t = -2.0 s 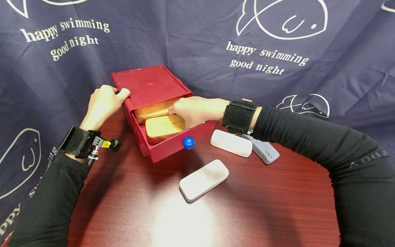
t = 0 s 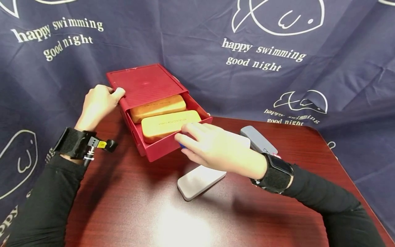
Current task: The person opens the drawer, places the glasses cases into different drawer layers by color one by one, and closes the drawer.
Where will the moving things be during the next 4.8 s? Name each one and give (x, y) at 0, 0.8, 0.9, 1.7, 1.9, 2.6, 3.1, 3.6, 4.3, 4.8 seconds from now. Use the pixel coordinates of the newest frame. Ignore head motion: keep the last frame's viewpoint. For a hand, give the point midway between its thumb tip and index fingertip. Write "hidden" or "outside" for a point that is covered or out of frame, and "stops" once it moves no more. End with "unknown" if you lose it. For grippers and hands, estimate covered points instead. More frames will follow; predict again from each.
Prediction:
red drawer with blue knob: (173, 141) (173, 141) (173, 141) (173, 141) (172, 140) (170, 134) (169, 132) (167, 125) (162, 118) (160, 115)
right hand: (179, 144) (180, 143) (180, 143) (175, 145) (174, 144) (171, 138) (170, 136) (163, 129) (156, 121) (155, 116)

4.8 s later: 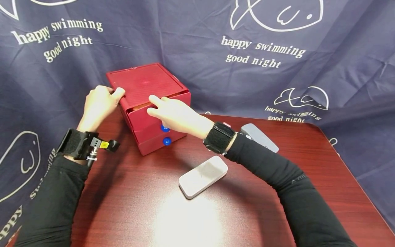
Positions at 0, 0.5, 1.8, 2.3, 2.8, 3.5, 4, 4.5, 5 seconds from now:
right hand: (155, 115) (152, 112) (158, 123) (163, 134) (161, 133) (157, 131) (155, 131) (159, 136) (164, 146)

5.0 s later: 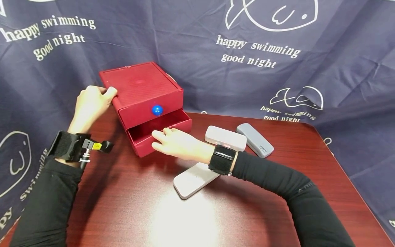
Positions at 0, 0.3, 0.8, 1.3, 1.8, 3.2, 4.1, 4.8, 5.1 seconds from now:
red drawer with blue knob: (159, 134) (161, 137) (164, 140) (165, 143) stops
right hand: (158, 146) (161, 152) (166, 158) (170, 160) (178, 165) (189, 177) (197, 181) (198, 179) (200, 180)

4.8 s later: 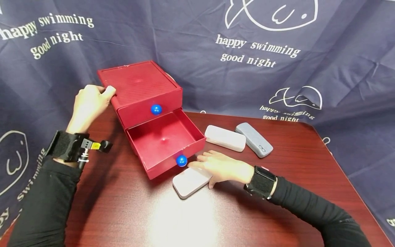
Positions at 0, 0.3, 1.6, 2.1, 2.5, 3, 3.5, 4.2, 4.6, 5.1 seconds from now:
white glasses case: (197, 178) (197, 177) (199, 181) (200, 184) (201, 182) (206, 179) (207, 159) (195, 130) (190, 126) (185, 124)
right hand: (197, 179) (200, 180) (204, 185) (203, 189) (202, 186) (206, 181) (206, 163) (198, 135) (191, 129) (184, 126)

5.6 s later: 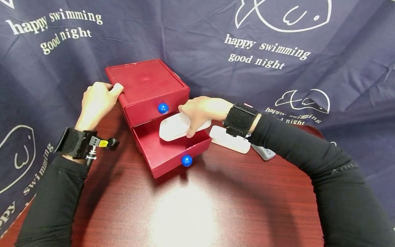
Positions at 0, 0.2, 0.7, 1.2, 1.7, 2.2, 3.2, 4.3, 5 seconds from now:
white glasses case: (185, 126) (181, 127) (179, 128) (173, 131) (169, 132) (166, 133) (165, 131) stops
right hand: (185, 127) (181, 128) (178, 127) (174, 131) (169, 132) (167, 132) (166, 129) (168, 126) (180, 125)

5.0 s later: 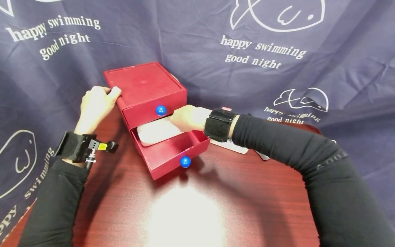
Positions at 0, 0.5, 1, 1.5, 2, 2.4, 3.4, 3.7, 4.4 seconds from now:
right hand: (178, 126) (179, 132) (187, 129) (212, 126) (223, 132) (226, 138) (228, 146) stops

